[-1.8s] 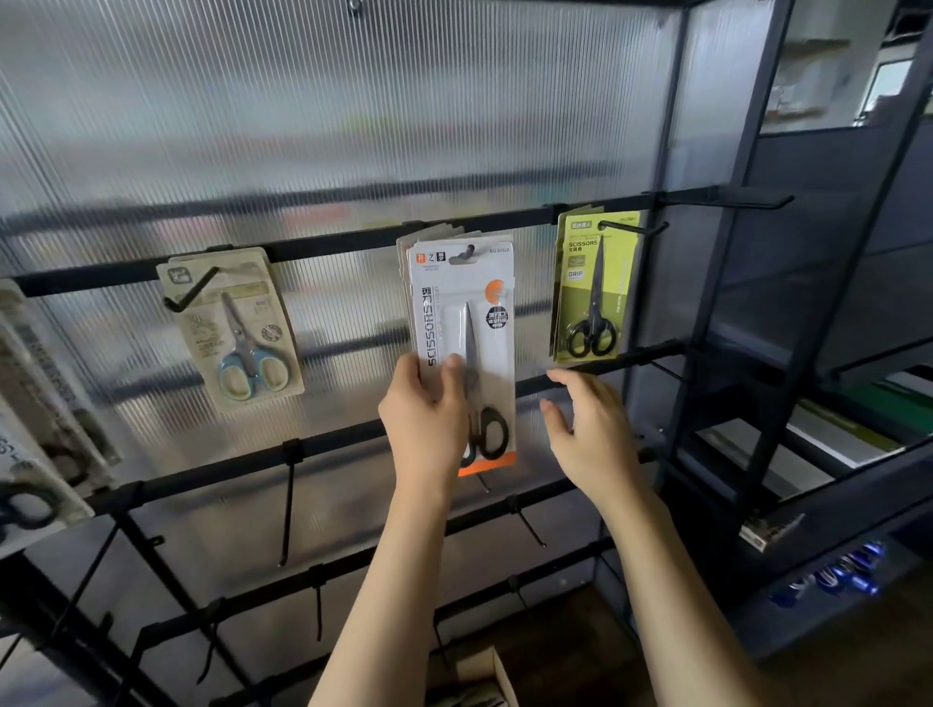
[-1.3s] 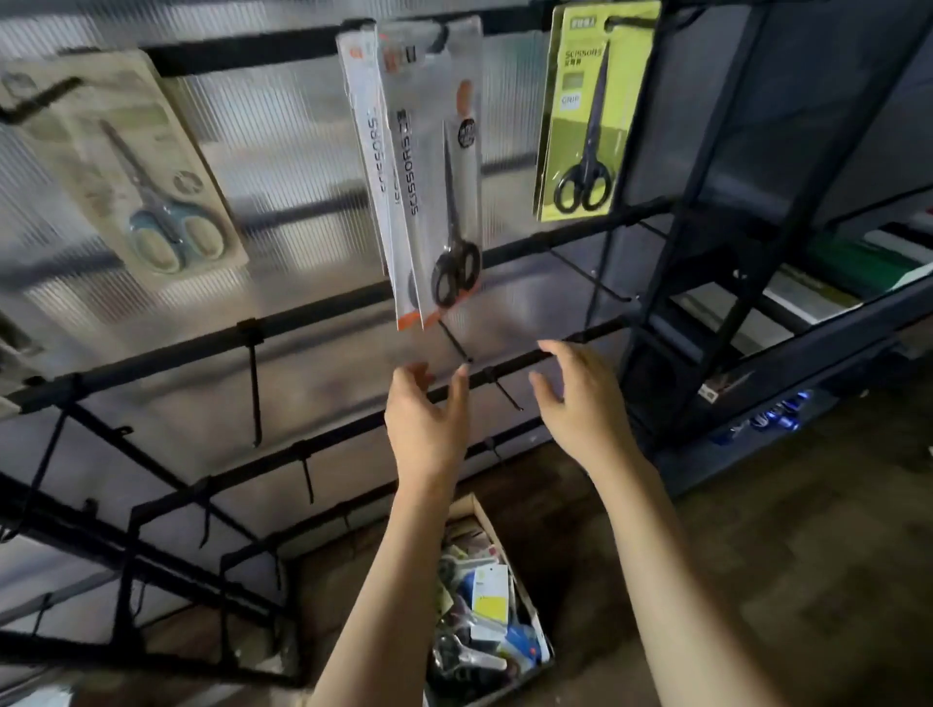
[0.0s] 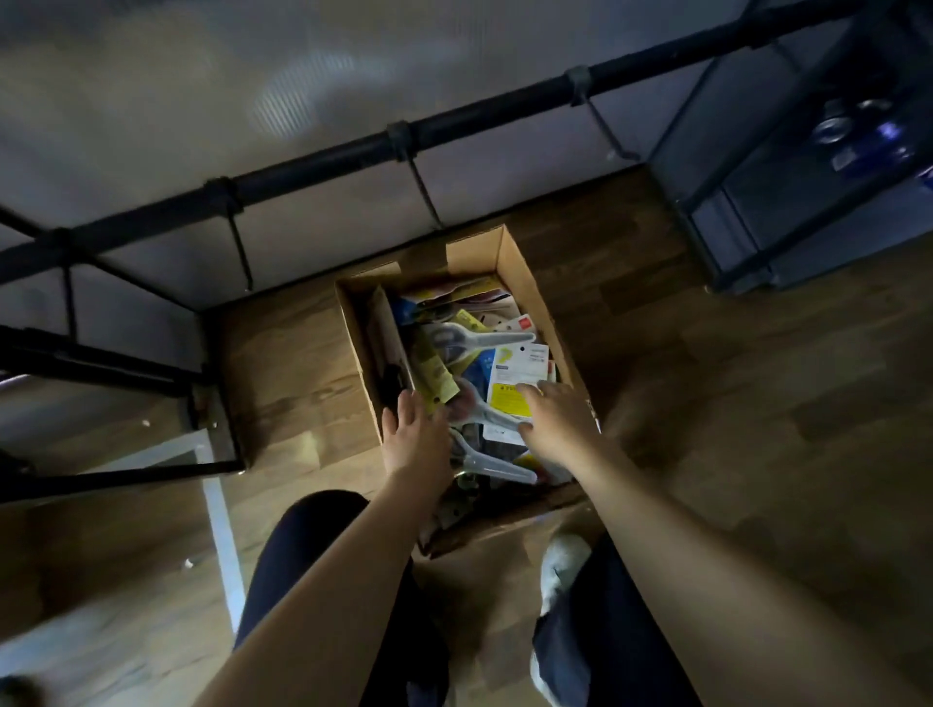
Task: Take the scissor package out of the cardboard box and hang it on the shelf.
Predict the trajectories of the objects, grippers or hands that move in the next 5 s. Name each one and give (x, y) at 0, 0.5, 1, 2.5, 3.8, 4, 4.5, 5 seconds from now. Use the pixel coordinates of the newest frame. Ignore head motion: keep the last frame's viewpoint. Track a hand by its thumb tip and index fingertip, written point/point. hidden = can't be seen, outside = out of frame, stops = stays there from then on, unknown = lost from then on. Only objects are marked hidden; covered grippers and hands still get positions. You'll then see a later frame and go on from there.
blue-topped pouch of red scissors: (469, 405) (469, 405) (469, 405) (498, 276) hidden hidden hidden hidden
blue and white pouch of black scissors: (469, 461) (469, 461) (469, 461) (443, 325) hidden hidden hidden hidden
left hand: (443, 446)/(438, 399) (455, 450)/(438, 406) (433, 425)/(431, 408) (412, 310)/(442, 284) unknown
right hand: (517, 420)/(519, 381) (474, 408)/(492, 379) (447, 412)/(471, 372) (483, 299)/(487, 296) unknown

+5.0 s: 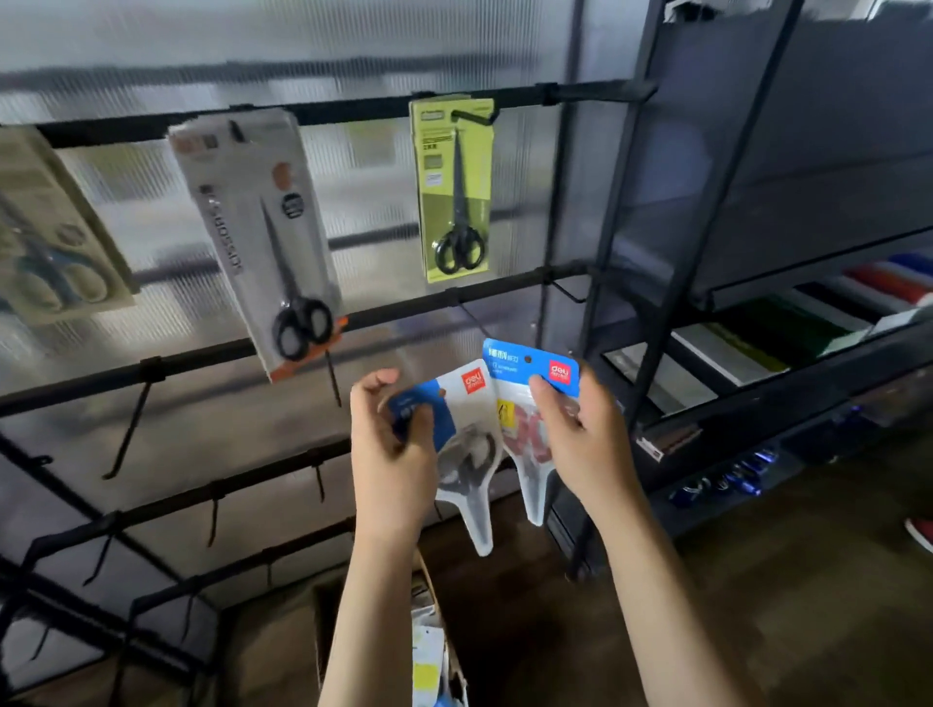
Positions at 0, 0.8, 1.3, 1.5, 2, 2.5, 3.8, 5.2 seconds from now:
blue-topped pouch of red scissors: (531, 423) (572, 263) (657, 163) (666, 154) (663, 164) (599, 155) (628, 82) hidden
blue and white pouch of black scissors: (461, 445) (511, 315) (593, 240) (618, 230) (625, 205) (605, 196) (638, 174) (560, 214)
left hand: (420, 407)/(408, 376) (477, 264)/(478, 247) (554, 184)/(555, 173) (568, 168)/(573, 156) (583, 146)/(584, 133) (568, 139)/(573, 123) (614, 104)/(615, 92) (518, 412)/(517, 410)
right hand: (535, 377)/(540, 375) (585, 210)/(582, 214) (659, 112)/(654, 113) (662, 101)/(656, 104) (641, 113)/(633, 113) (572, 106)/(569, 115) (620, 200)/(610, 194) (507, 434)/(507, 434)

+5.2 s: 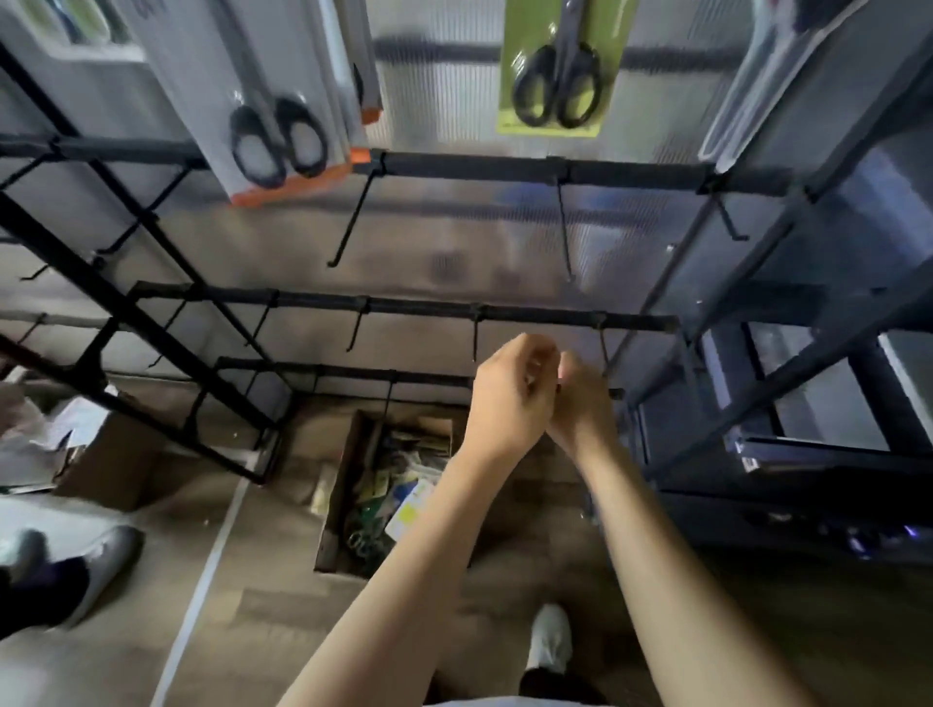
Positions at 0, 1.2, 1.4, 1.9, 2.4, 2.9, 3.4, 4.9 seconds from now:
blue-topped pouch of red scissors: hidden (399, 565) (399, 565) (399, 565) (406, 568) (381, 536) (339, 501) (442, 255)
HOME pack of grey scissors: hidden (366, 515) (366, 515) (366, 515) (374, 511) (336, 510) (243, 469) (109, 89)
left hand: (551, 359)/(554, 356) (338, 563)/(341, 558) (355, 562)/(353, 559) (376, 535)/(365, 525) (381, 533)/(375, 536) (340, 540)/(339, 531) (276, 521)/(280, 515) (211, 243)/(198, 254)
right hand: (540, 374)/(544, 373) (400, 563)/(407, 554) (403, 562)/(411, 548) (418, 557)/(428, 547) (418, 559)/(420, 559) (392, 535)/(398, 536) (350, 503)/(357, 484) (498, 145)/(432, 115)

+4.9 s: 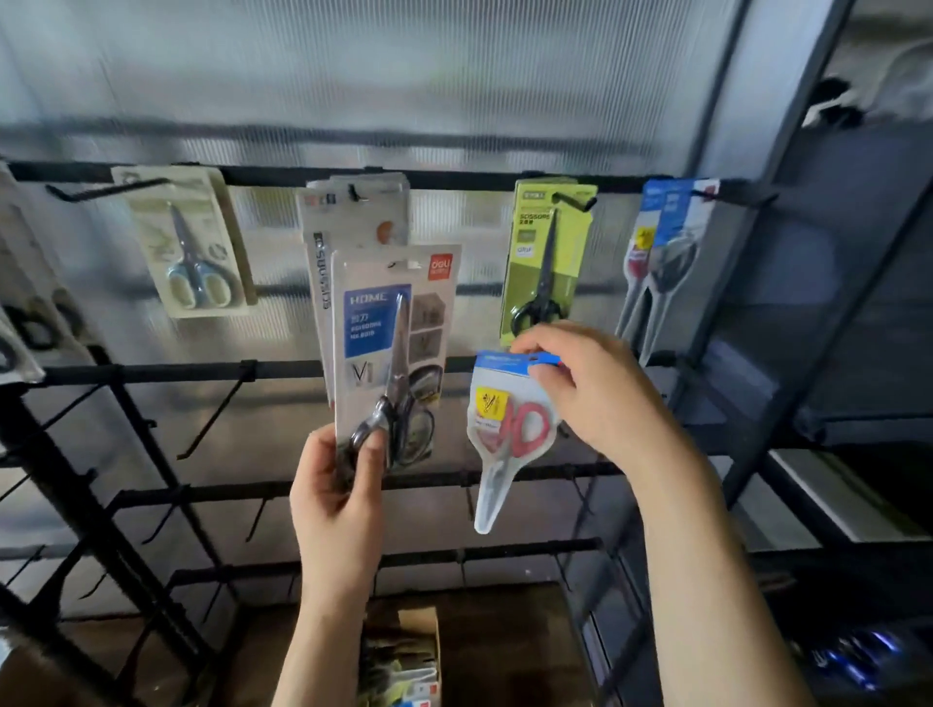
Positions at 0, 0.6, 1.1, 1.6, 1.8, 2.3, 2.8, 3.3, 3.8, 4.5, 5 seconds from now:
blue-topped pouch of red scissors: (510, 426) (727, 284) (733, 270) (701, 280) (692, 269) (674, 269) stops
HOME pack of grey scissors: (391, 361) (580, 283) (612, 282) (626, 297) (630, 304) (621, 309) (573, 386) (558, 466) (663, 474) (657, 449) (648, 434)
left hand: (375, 433)/(378, 440) (553, 357)/(566, 359) (579, 355)/(601, 358) (601, 366)/(614, 369) (608, 367)/(615, 366) (598, 371)/(608, 366) (559, 440)/(562, 434) (537, 515)/(537, 517) (640, 521)/(641, 519) (639, 484)/(635, 481) (630, 490)/(609, 481)
right hand: (546, 365)/(508, 353) (762, 212)/(747, 197) (785, 196)/(757, 183) (757, 205)/(731, 186) (740, 205)/(718, 187) (719, 212)/(725, 173) (679, 341)/(683, 327) (610, 432)/(603, 430) (690, 442)/(691, 438) (678, 410)/(678, 410) (672, 399)/(665, 398)

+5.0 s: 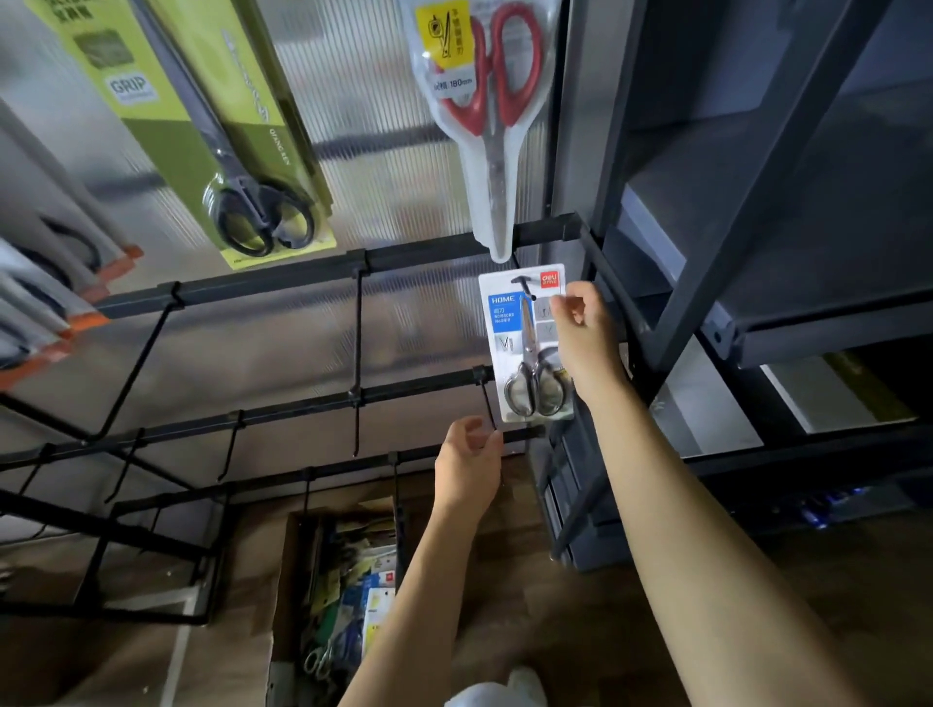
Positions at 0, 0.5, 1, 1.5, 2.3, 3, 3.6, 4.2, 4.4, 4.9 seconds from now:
HOME pack of grey scissors: (528, 346) (502, 303) (504, 293) stops
HOME pack of blue scissors: hidden hidden (351, 616) (351, 616) (351, 616) (351, 616) (351, 620) (276, 638) (223, 646) (107, 641)
small scissors pack with yellow back label: (378, 620) (378, 620) (378, 620) (378, 620) (378, 620) (378, 620) (370, 643) (306, 649) (286, 653) (197, 648)
left hand: (494, 426)/(478, 410) (459, 434)/(453, 422) (373, 564)/(373, 554) (286, 699)/(268, 675) (322, 674)/(302, 653) (351, 643)/(327, 624) (341, 663)/(337, 655) (263, 688)/(255, 683) (213, 703)/(204, 706) outside
right hand: (559, 294)/(556, 292) (531, 285)/(531, 280) (431, 501)/(446, 476) (341, 650)/(350, 600) (366, 634)/(360, 593) (387, 623)/(373, 583) (372, 619)/(367, 602) (319, 620)/(324, 620) (296, 622)/(304, 612) (227, 600)/(216, 603)

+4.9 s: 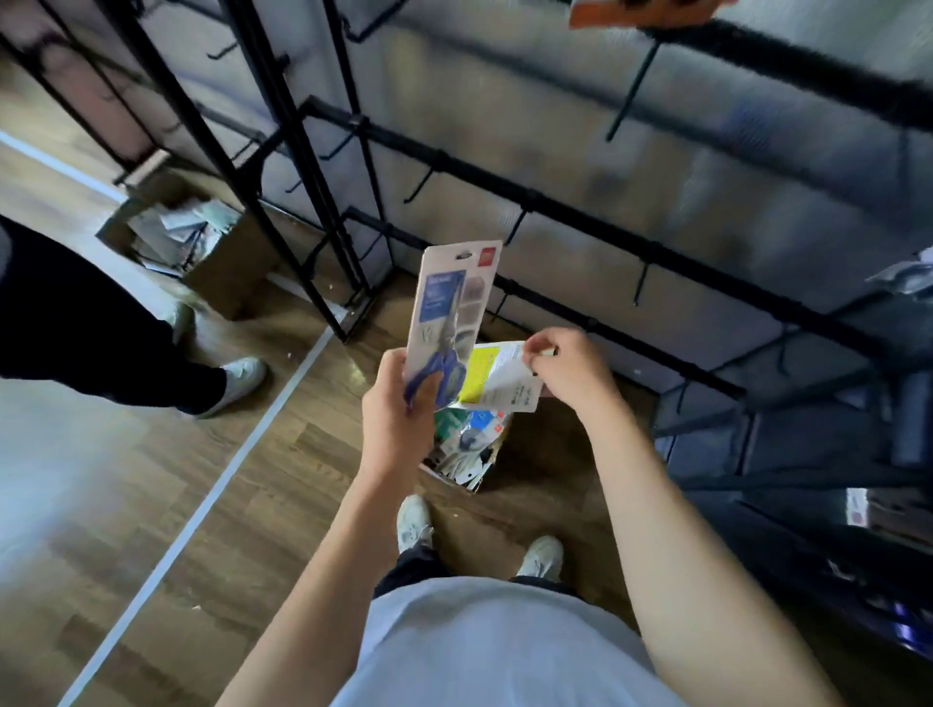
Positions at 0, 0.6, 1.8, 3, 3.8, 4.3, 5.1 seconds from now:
HOME pack of blue scissors: (449, 324) (564, 221) outside outside outside stops
small scissors pack with yellow back label: (500, 376) (649, 289) outside outside outside (863, 422) (503, 302)
left hand: (430, 376)/(423, 364) (526, 284)/(525, 265) outside outside (914, 304)/(901, 308) (738, 329)/(738, 327) (426, 216)/(435, 213)
right hand: (527, 355)/(521, 352) (686, 274)/(671, 299) outside outside outside (897, 384)/(886, 408) (537, 246)/(534, 273)

